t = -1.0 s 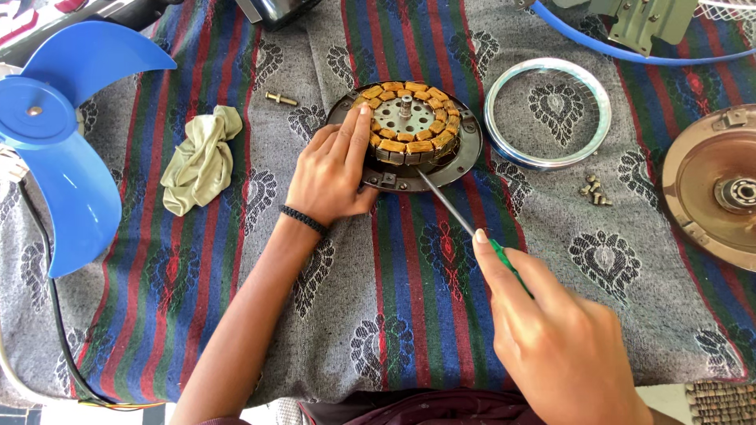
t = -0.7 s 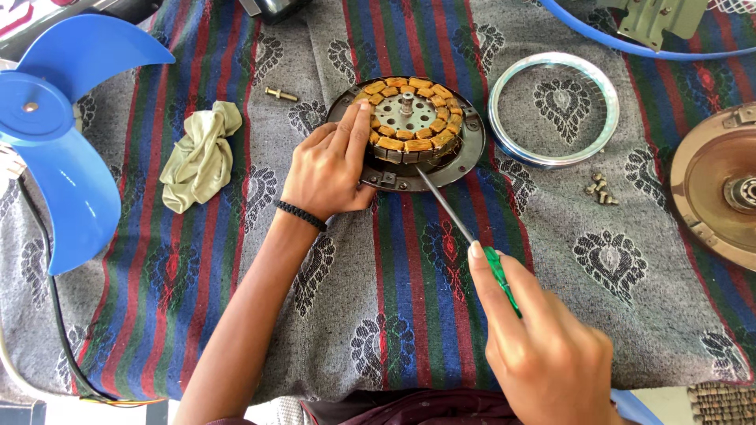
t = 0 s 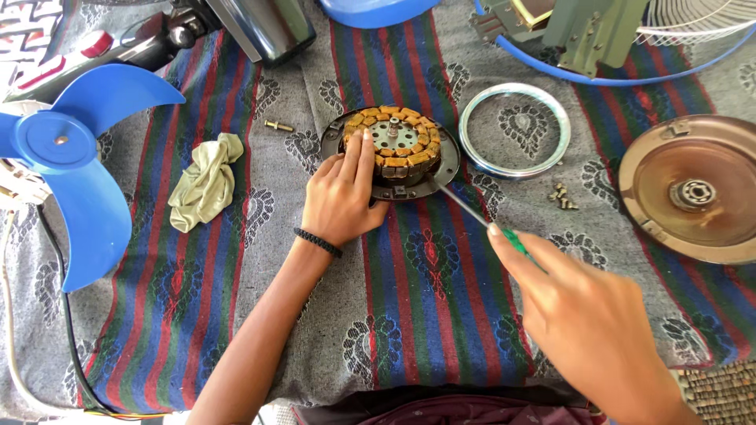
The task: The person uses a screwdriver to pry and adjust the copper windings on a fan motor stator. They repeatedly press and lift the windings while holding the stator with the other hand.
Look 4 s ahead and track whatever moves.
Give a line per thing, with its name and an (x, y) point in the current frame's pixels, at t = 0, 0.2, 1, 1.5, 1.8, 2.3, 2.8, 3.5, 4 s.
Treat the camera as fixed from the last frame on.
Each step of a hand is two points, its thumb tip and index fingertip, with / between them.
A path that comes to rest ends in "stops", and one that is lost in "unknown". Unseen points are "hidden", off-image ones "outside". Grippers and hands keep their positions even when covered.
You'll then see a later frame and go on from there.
green-handled screwdriver: (493, 228) (484, 219) (483, 223) (463, 221) (460, 223) (459, 223) (453, 226) (469, 214) (475, 207)
left hand: (379, 194)/(363, 134) (378, 190)/(359, 131) (377, 192)/(349, 133) (381, 194)/(352, 127) (370, 189)/(341, 118) (367, 189)/(338, 125) (366, 186)/(339, 127) (360, 190)/(334, 134) (359, 189)/(330, 132)
right hand: (522, 283)/(491, 228) (514, 270)/(481, 218) (544, 277)/(502, 232) (496, 268)/(462, 219) (499, 280)/(462, 223) (491, 279)/(458, 221) (493, 284)/(454, 230) (526, 268)/(475, 225) (544, 254)/(490, 216)

